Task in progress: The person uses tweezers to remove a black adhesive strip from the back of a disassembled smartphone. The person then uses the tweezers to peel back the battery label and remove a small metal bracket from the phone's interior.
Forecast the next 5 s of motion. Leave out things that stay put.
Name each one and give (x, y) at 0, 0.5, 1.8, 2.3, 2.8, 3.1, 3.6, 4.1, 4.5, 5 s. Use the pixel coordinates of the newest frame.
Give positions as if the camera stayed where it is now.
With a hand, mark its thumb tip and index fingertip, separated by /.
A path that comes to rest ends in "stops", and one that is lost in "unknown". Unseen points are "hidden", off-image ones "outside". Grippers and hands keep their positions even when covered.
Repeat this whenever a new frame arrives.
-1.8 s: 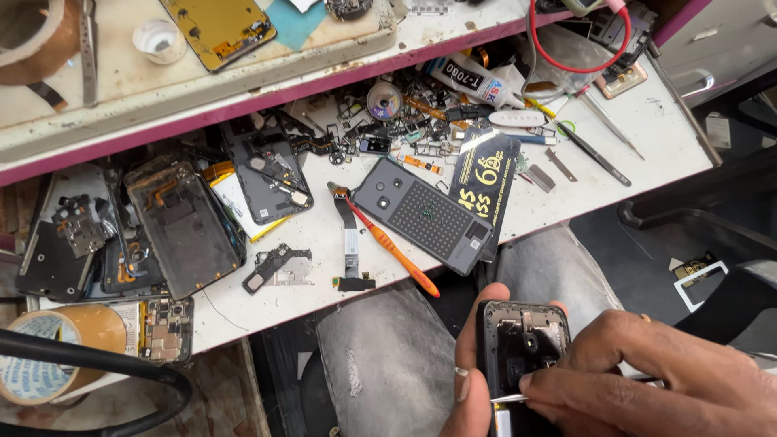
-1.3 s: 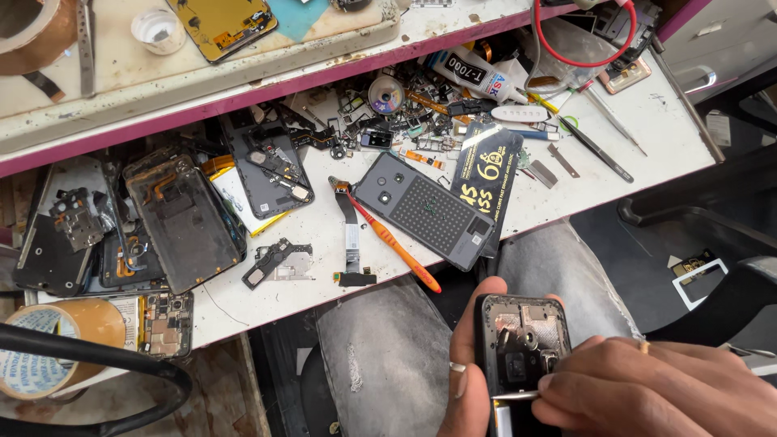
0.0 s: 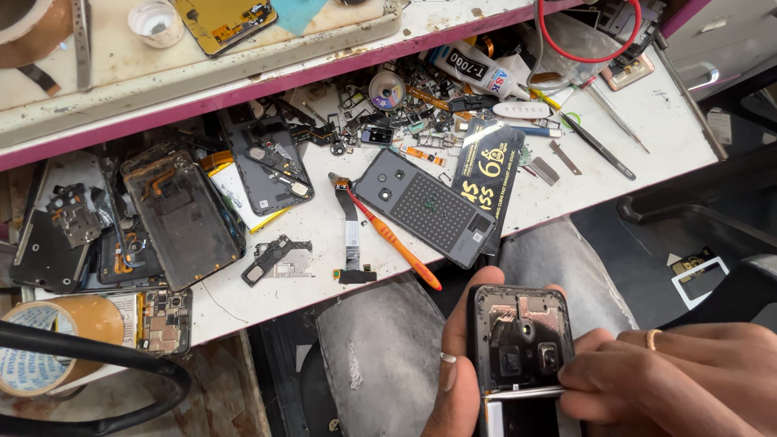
silver metal tweezers: (559, 391) (564, 392) (561, 394) (556, 392) (555, 396) (555, 401) (554, 401) (546, 372) (552, 390) (548, 391)
left hand: (455, 346)/(490, 288) (447, 352)/(494, 279) (444, 354)/(492, 283) (444, 355)/(489, 283) (443, 353)/(494, 284) (445, 356)/(496, 285) (445, 356)/(487, 281) (434, 332)/(473, 272) (437, 354)/(476, 285) (440, 350)/(482, 282)
right hand: (573, 403)/(575, 362) (578, 411)/(552, 355) (571, 404)/(562, 360) (570, 408)/(562, 366) (567, 415)/(551, 363) (568, 416)/(556, 371) (560, 419)/(558, 376) (561, 390)/(548, 354) (559, 404)/(556, 368) (567, 406)/(556, 366)

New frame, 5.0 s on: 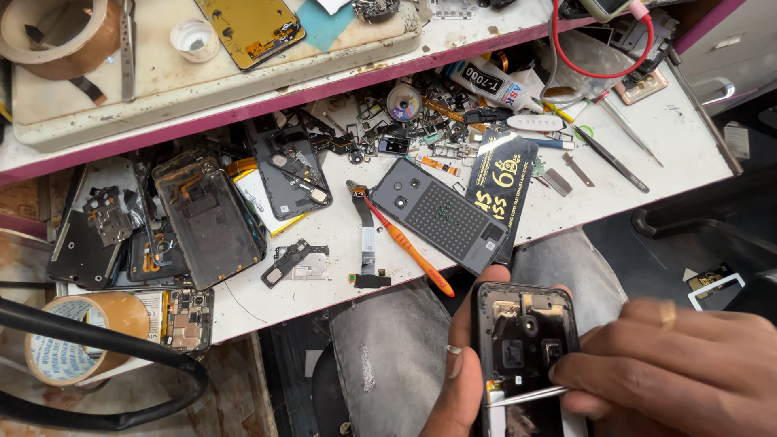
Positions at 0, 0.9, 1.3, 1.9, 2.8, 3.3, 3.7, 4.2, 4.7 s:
opened black smartphone with exposed battery: (528, 388) (531, 388) (528, 390) (526, 390) (525, 392) (515, 392) (514, 393) stops
silver metal tweezers: (559, 390) (567, 404) (559, 398) (554, 387) (548, 385) (546, 388) (546, 394) (550, 404) (543, 401)
left hand: (453, 349)/(493, 285) (445, 348)/(490, 284) (441, 339)/(491, 277) (453, 333)/(478, 276) (445, 330)/(474, 272) (426, 333)/(474, 272) (420, 336)/(473, 272) stops
right hand: (577, 404)/(566, 366) (574, 413)/(564, 376) (574, 406)/(573, 372) (585, 406)/(552, 355) (567, 402)/(557, 359) (551, 401)/(553, 353) (550, 405)/(558, 368) (549, 428)/(561, 384) (546, 415)/(551, 380)

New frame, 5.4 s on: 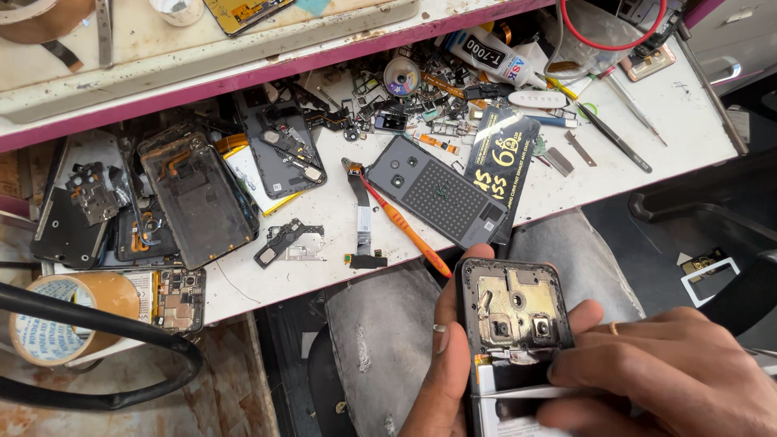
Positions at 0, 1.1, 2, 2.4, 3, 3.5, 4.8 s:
right hand: (557, 413)/(568, 372) (562, 403)/(569, 372) (559, 412)/(565, 361) (569, 407)/(563, 363) (570, 418)/(571, 375) (563, 403)/(569, 363) (568, 400)/(544, 363)

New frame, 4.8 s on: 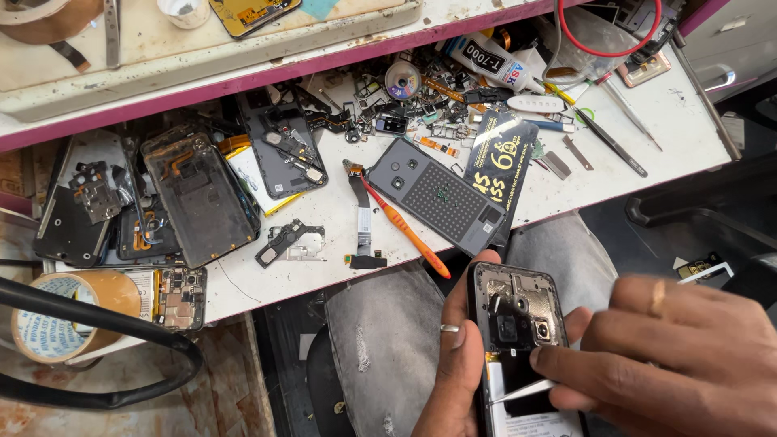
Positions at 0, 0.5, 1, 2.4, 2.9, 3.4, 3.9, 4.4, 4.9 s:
silver metal tweezers: (551, 384) (552, 383) (551, 384) (546, 389) (544, 394) (542, 395) (550, 399) (546, 404) (551, 406)
right hand: (568, 397)/(545, 360) (563, 403)/(548, 362) (560, 403)/(557, 364) (560, 407)/(553, 362) (559, 412)/(549, 373) (555, 419)/(559, 380) (561, 423)/(564, 378) (544, 415)/(554, 386) (542, 415)/(551, 385)

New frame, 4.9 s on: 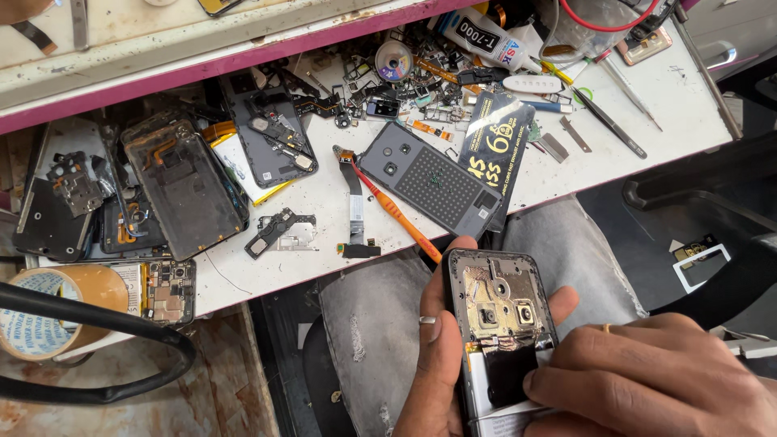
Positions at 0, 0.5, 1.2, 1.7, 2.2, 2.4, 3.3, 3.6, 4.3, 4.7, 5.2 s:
opened black smartphone with exposed battery: (514, 379) (515, 379) (509, 388) (499, 384) (486, 369) (482, 367) (464, 330) (466, 331) (470, 334) stops
silver metal tweezers: (543, 404) (537, 409) (534, 413) (525, 401) (514, 383) (505, 379) (491, 323) (488, 315) (497, 315) (497, 319) (498, 322)
left hand: (412, 310)/(461, 248) (414, 310)/(461, 254) (417, 311)/(453, 257) (404, 307)/(444, 253) (391, 301)/(427, 246) (385, 297)/(424, 244) (361, 247)/(423, 224) (367, 254)/(420, 235) (366, 251)/(440, 243) (369, 253)/(433, 238) (368, 248)/(445, 230)
right hand: (533, 413)/(542, 383) (538, 424)/(532, 387) (545, 430)/(537, 390) (528, 411)/(528, 378) (537, 399)/(509, 355) (531, 408)/(505, 362) (502, 354)/(484, 318) (483, 326)/(473, 299) (492, 348)/(486, 315) (493, 353)/(489, 315) (489, 358)/(491, 317)

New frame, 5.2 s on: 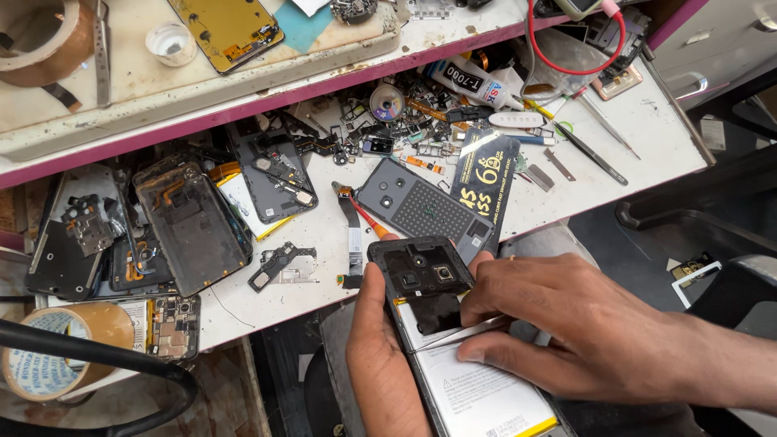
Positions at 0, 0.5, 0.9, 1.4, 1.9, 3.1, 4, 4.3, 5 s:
silver metal tweezers: (481, 327) (472, 332) (469, 336) (471, 335) (472, 332) (473, 337) (468, 329) (468, 330) (473, 341)
right hand: (474, 361)/(474, 322) (469, 358)/(474, 320) (469, 363)/(474, 334) (481, 358)/(462, 338) (476, 358)/(472, 328) (486, 357)/(467, 334) (482, 342)/(456, 318) (480, 349)/(473, 326) (484, 351)/(476, 329)

